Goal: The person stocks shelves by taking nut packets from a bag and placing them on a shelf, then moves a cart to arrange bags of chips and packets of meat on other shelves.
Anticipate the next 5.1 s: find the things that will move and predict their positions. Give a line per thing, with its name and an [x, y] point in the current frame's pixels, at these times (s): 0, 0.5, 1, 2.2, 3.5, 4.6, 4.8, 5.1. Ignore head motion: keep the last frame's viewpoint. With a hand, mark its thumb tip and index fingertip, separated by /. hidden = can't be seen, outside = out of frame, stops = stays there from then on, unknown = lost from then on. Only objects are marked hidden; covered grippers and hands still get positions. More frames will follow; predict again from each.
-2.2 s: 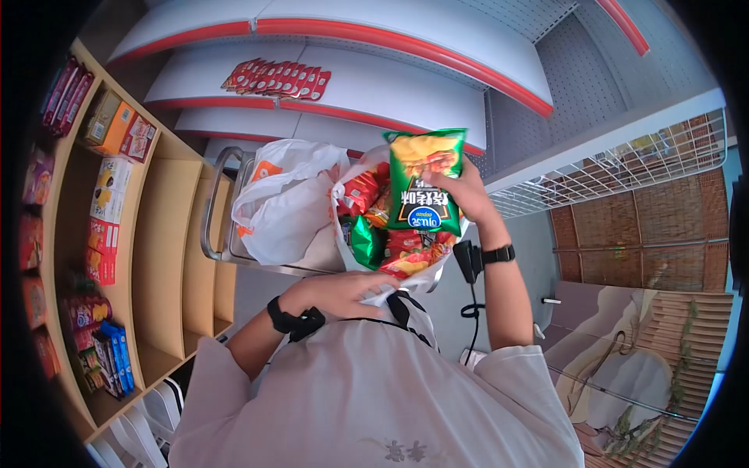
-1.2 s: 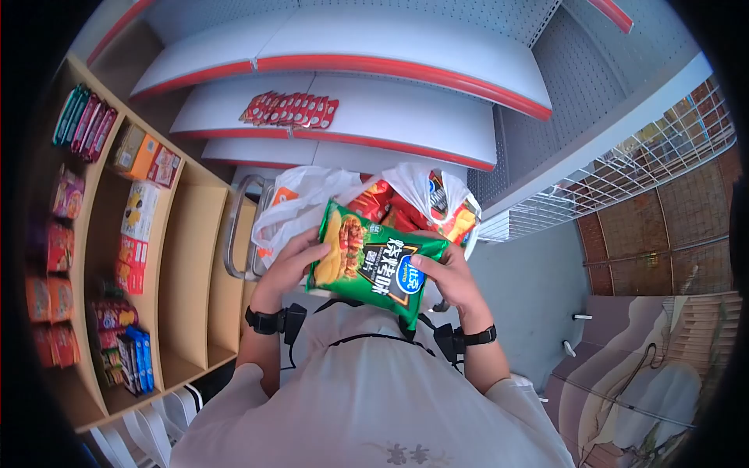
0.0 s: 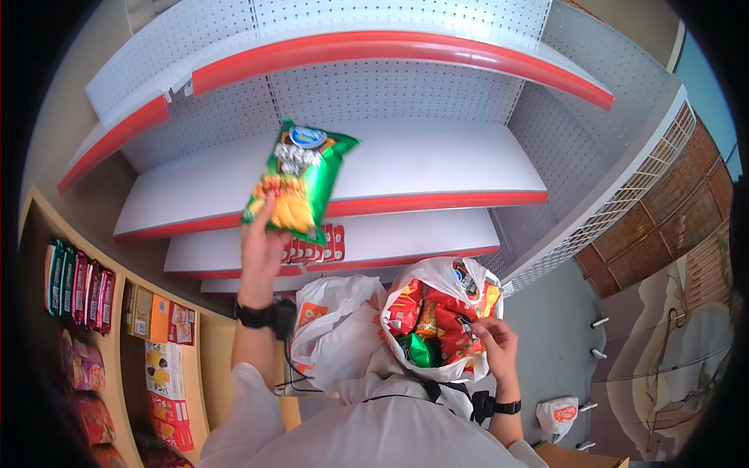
green chip bag: [300, 181] [296, 133] [302, 131] [289, 138] stops
red chip bag: [454, 328] [459, 321] [455, 325] [421, 288] [338, 131] stops
red chip bag: [488, 300] [488, 300] [488, 300] [488, 300] [488, 300] [435, 308] [425, 256] [415, 144]
white plastic bag of snacks: [441, 318] [441, 318] [441, 318] [441, 318] [444, 311] [476, 311] stops
left hand: [269, 194]/[276, 186] [286, 133]/[284, 137] [302, 146]/[308, 124] [407, 363]/[387, 292] [360, 127]/[344, 106] [435, 326]/[436, 293] [445, 285]/[425, 239] [424, 150]/[423, 125]
right hand: [480, 329]/[478, 321] [470, 345]/[471, 336] [457, 353]/[466, 337] [424, 316]/[456, 269] [485, 339]/[505, 313] [432, 359]/[434, 343] [436, 348]/[428, 326] [453, 348]/[456, 333]

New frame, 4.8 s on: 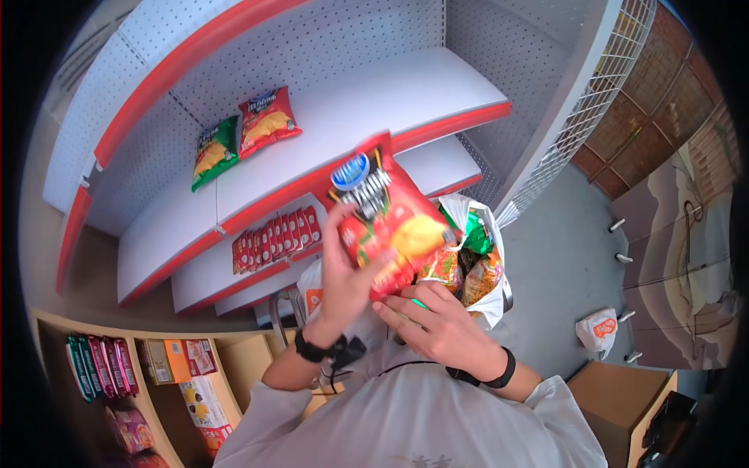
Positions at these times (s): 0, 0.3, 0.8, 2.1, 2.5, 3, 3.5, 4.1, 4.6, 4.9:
red chip bag: [384, 216] [342, 101] [320, 87] stops
green chip bag: [428, 312] [428, 312] [432, 306] [429, 297] [437, 252] [449, 308] [376, 66] [402, 71] [372, 74] [371, 71]
left hand: [392, 251]/[355, 206] [341, 106]/[334, 80] [354, 103]/[343, 83] [416, 320]/[408, 276] [435, 284]/[416, 235] [438, 305]/[463, 257] [366, 72]/[371, 72] [423, 59]/[414, 36] [407, 78]/[388, 58] [404, 76]/[387, 57]
right hand: [405, 324]/[383, 305] [449, 306]/[448, 288] [460, 328]/[462, 307] [461, 281]/[457, 260] [451, 299]/[464, 261] [484, 311]/[477, 282] [488, 284]/[484, 273] [508, 274]/[506, 267] [495, 267]/[500, 250] [478, 244]/[485, 236]

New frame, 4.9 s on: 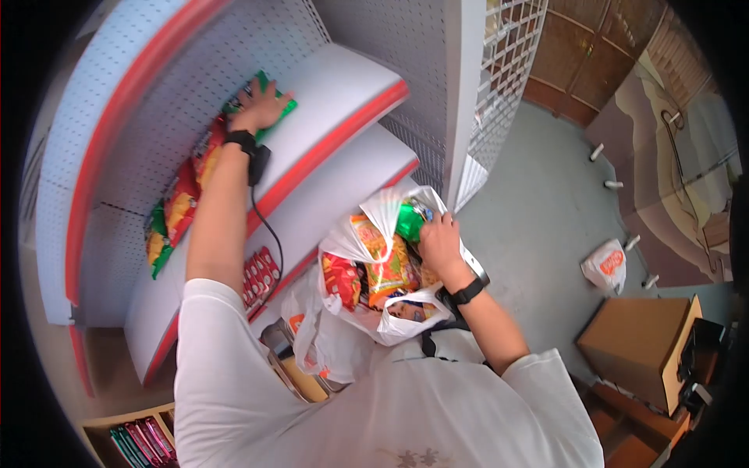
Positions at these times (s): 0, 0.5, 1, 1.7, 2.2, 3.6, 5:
green chip bag: [413, 220] [404, 251] [404, 258] [313, 64] stops
orange snack stick bag: [384, 260] hidden hidden hidden hidden [390, 292] [155, 264]
orange snack stick bag: [443, 266] [443, 266] [443, 266] [443, 266] [443, 266] [443, 266] [427, 298]
white plastic bag of snacks: [389, 264] [389, 264] [389, 264] [389, 264] [389, 264] [401, 273] [402, 266]
left hand: [290, 96]/[271, 81] [305, 156]/[296, 125] [389, 290]/[350, 203] [334, 58]/[310, 45] [338, 63]/[313, 42] [370, 332]/[366, 321] [160, 280]/[149, 271]
right hand: [422, 241]/[427, 230] [465, 260]/[464, 251] [467, 254]/[489, 218] [497, 268]/[496, 249] [470, 290]/[466, 280] [377, 305]/[398, 260] [441, 283]/[430, 278]

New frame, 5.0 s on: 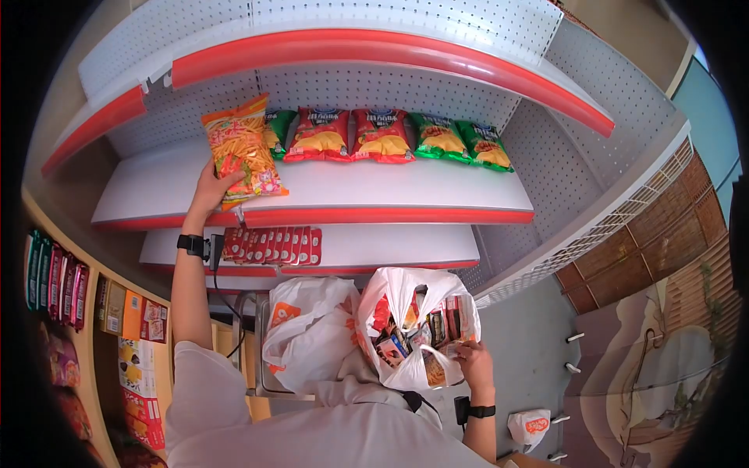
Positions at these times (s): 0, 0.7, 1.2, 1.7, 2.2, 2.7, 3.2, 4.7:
orange snack stick bag: [442, 363] [453, 353] [397, 345] [366, 336] [350, 274] [323, 138] [317, 150] [317, 162]
white plastic bag of snacks: [418, 328] [418, 328] [418, 328] [418, 328] [418, 328] [418, 328] [418, 328] [414, 344]
left hand: [242, 171]/[233, 152] [235, 181]/[217, 151] [373, 377]/[367, 321] [326, 348]/[328, 327] [298, 334]/[314, 307] [309, 298]/[314, 282] [289, 305]/[293, 301] [390, 406]/[408, 411]
right hand: [462, 357]/[457, 349] [484, 359]/[486, 348] [449, 331]/[444, 330] [398, 341]/[403, 313] [397, 289]/[395, 270] [346, 159]/[345, 155] [330, 186]/[344, 171] [428, 352]/[430, 348]

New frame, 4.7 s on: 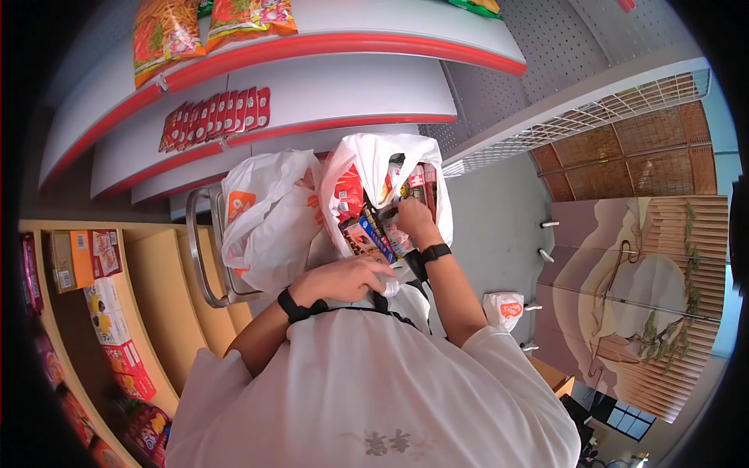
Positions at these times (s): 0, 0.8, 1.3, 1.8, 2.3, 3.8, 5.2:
white snack bag: [404, 187] [364, 170] [399, 18] outside stops
white snack bag: hidden hidden hidden hidden hidden [375, 183] outside
white plastic bag of snacks: [384, 208] [379, 182] stops
left hand: [361, 287]/[382, 292] [368, 226]/[354, 177] [278, 204]/[268, 160] [254, 235]/[252, 220] [329, 228]/[338, 206] [346, 203]/[332, 158] [271, 209]/[272, 196]
right hand: [401, 218]/[403, 213] [412, 221]/[415, 209] [419, 60]/[450, 32] outside [390, 216]/[389, 209] [434, 178]/[431, 143] [477, 71]/[480, 71]

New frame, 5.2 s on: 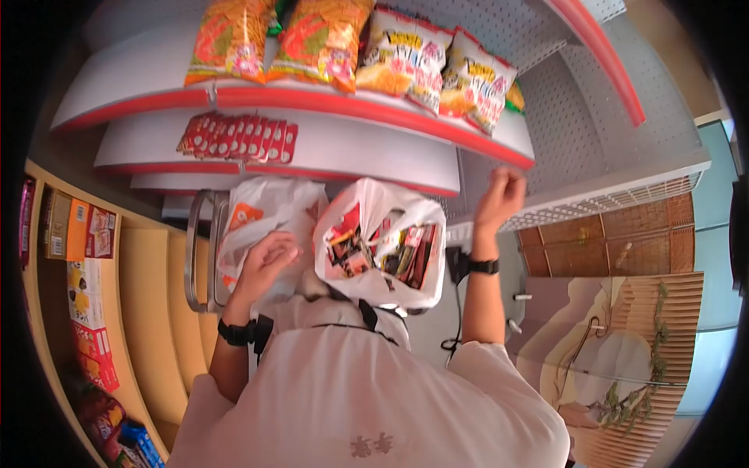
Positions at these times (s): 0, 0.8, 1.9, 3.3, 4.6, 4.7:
white snack bag: hidden [419, 233] [544, 129] hidden [520, 123] [520, 123]
white plastic bag of snacks: [379, 243] [387, 243] [397, 244] [388, 262] [397, 247] [397, 247]
left hand: [291, 253]/[292, 240] [349, 289]/[353, 275] [339, 267]/[343, 245] [393, 219]/[395, 219] [411, 279]/[412, 263] [399, 277]/[396, 262]
right hand: [496, 170]/[498, 169] [390, 247]/[391, 237] [554, 140]/[566, 139] [388, 333]/[392, 321] [398, 222]/[399, 214] [404, 225]/[403, 216]

